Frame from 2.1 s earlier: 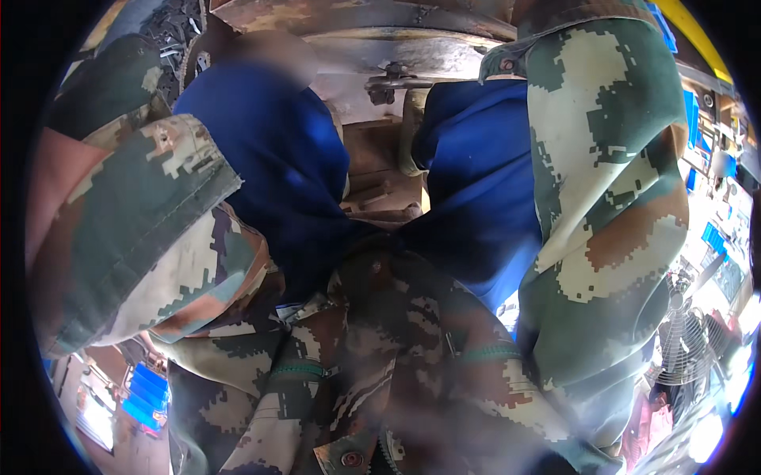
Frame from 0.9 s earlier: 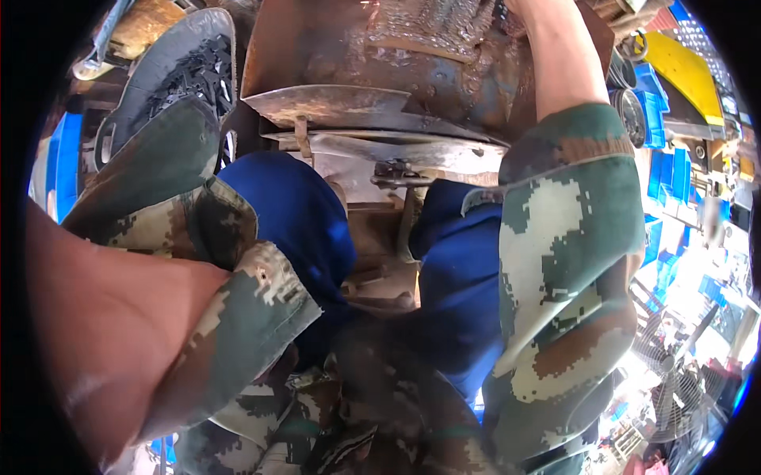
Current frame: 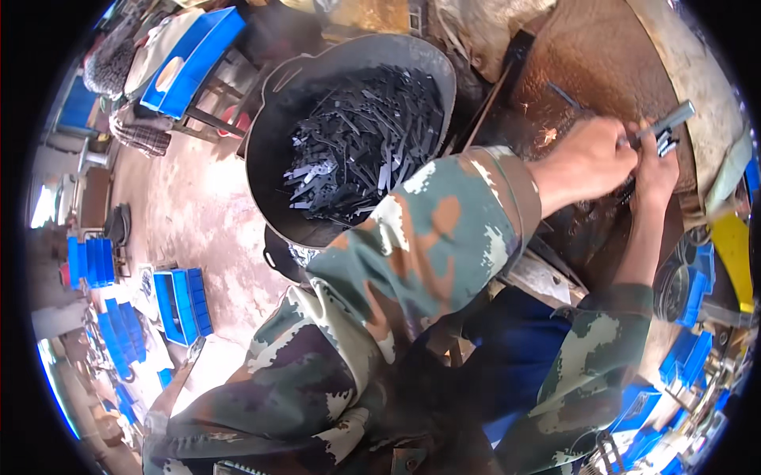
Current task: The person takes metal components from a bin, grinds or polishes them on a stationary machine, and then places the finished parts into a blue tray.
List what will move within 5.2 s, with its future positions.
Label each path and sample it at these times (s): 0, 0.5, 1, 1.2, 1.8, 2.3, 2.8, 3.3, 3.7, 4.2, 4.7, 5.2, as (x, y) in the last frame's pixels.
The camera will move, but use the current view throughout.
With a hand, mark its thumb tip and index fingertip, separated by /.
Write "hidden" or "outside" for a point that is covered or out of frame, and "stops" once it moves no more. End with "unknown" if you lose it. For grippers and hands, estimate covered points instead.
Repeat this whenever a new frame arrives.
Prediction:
rusty grinding jig with rod handle: (609, 160) (612, 143) (611, 151) (603, 150) (605, 150) (608, 143) (601, 210) (553, 240) stops
bunch of ground metal blades: (661, 147) (660, 144) (655, 139) (650, 135) (649, 134) (648, 129) (631, 214) (536, 275) (617, 227) (638, 218) (644, 249) (627, 262)
flat dark metal blade: (625, 142) (644, 167) (601, 79) (585, 68) (589, 65) (593, 62) (582, 86) (567, 146) (563, 147) (597, 170) (566, 171) (568, 180)
flat dark metal blade: hidden hidden hidden hidden hidden hidden hidden (573, 185) (573, 185) (613, 188) (616, 222) hidden
left hand: (623, 150)/(615, 148) (629, 174)/(624, 174) (598, 97)/(602, 105) (587, 85)/(590, 96) unknown
right hand: (639, 121)/(637, 119) (643, 122)/(643, 120) (638, 115)/(638, 119) (629, 111)/(632, 111) (632, 110)/(631, 114) (632, 106)/(632, 112) (597, 206)/(602, 194) (546, 288)/(539, 262) (598, 217)/(591, 216) (628, 192)/(624, 183) (645, 221)/(635, 218) (661, 235)/(648, 228)

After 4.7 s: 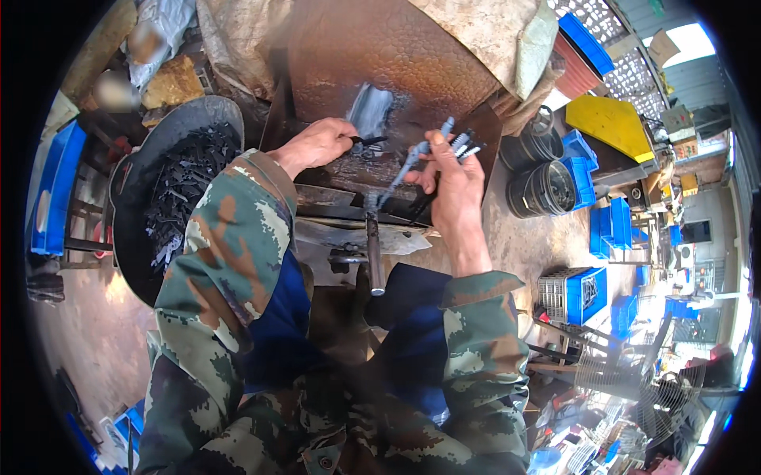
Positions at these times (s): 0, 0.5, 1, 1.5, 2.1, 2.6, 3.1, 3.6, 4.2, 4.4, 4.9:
rusty grinding jig with rod handle: (371, 204) (371, 204) (371, 204) (381, 179) (401, 105) (385, 112) (383, 105) (380, 103) (386, 105) stops
bunch of ground metal blades: (452, 160) (449, 181) (397, 226) (405, 216) (441, 76) (437, 70) (433, 67) (427, 66) (435, 69) (436, 68) (427, 70)
small bunch of dark metal blanks: hidden hidden hidden hidden hidden hidden hidden hidden (179, 230) (152, 207) (139, 187)
left hand: (345, 141)/(352, 139) (347, 143)/(348, 141) (335, 119)/(329, 121) (336, 101)/(331, 102) (364, 90)/(363, 92) (315, 72)/(317, 72) (160, 217)/(151, 231) (135, 219)/(136, 220) (179, 229)/(177, 233) (154, 210)/(158, 214) (137, 174)/(147, 165)
right hand: (437, 137)/(429, 141) (469, 140)/(454, 142) (392, 231)/(377, 214) (378, 223)/(378, 194) (408, 66)/(415, 63) (404, 60)/(410, 57) (403, 57)/(406, 59) (396, 55)/(402, 55) (402, 59)/(408, 59) (407, 57)/(411, 55) (399, 58)/(405, 56)

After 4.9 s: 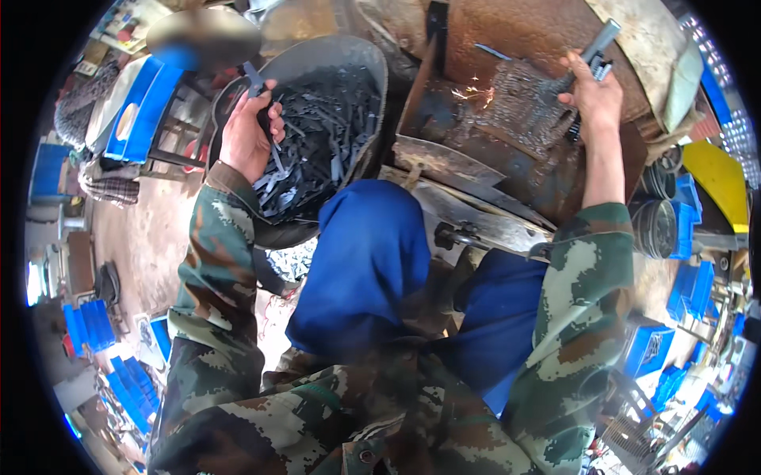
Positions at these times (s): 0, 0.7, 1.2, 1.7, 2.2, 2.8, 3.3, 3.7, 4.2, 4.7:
rusty grinding jig with rod handle: (549, 95) (547, 103) (548, 101) (553, 104) (551, 103) (553, 110) (552, 115) stops
small bunch of dark metal blanks: (262, 107) (576, 29) (536, 57) (541, 68) (545, 73) (553, 82) (554, 89) stops
left hand: (262, 93)/(275, 87) (590, 56)/(597, 58) (537, 78)/(540, 78) (547, 85)/(534, 90) (549, 86)/(531, 91) (550, 95)/(534, 97) (551, 100)/(532, 98) stops

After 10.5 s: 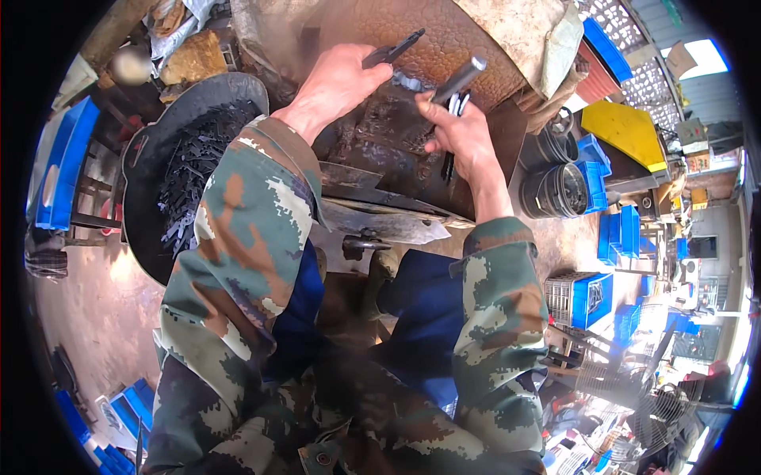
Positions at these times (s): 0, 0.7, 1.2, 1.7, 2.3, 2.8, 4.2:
rusty grinding jig with rod handle: (416, 119) (399, 190) (399, 190) (399, 190) (399, 190) (399, 190) hidden
bunch of ground metal blades: (454, 125) (422, 191) (480, 147) (480, 138) (492, 176) (522, 161) hidden
flat dark metal blade: hidden (396, 135) (396, 135) (436, 122) (466, 141) hidden hidden
small bunch of dark metal blanks: (386, 53) (381, 114) (397, 84) (411, 83) (387, 122) (385, 102) hidden
left hand: (391, 68)/(378, 73) (376, 116)/(367, 109) (391, 101)/(388, 106) (406, 95)/(408, 108) (370, 129)/(373, 128) (371, 108)/(368, 105) unknown
right hand: (423, 106)/(427, 105) (423, 198)/(417, 182) (469, 121)/(461, 121) (459, 112)/(454, 112) (505, 126)/(485, 130) (496, 139)/(488, 156) unknown

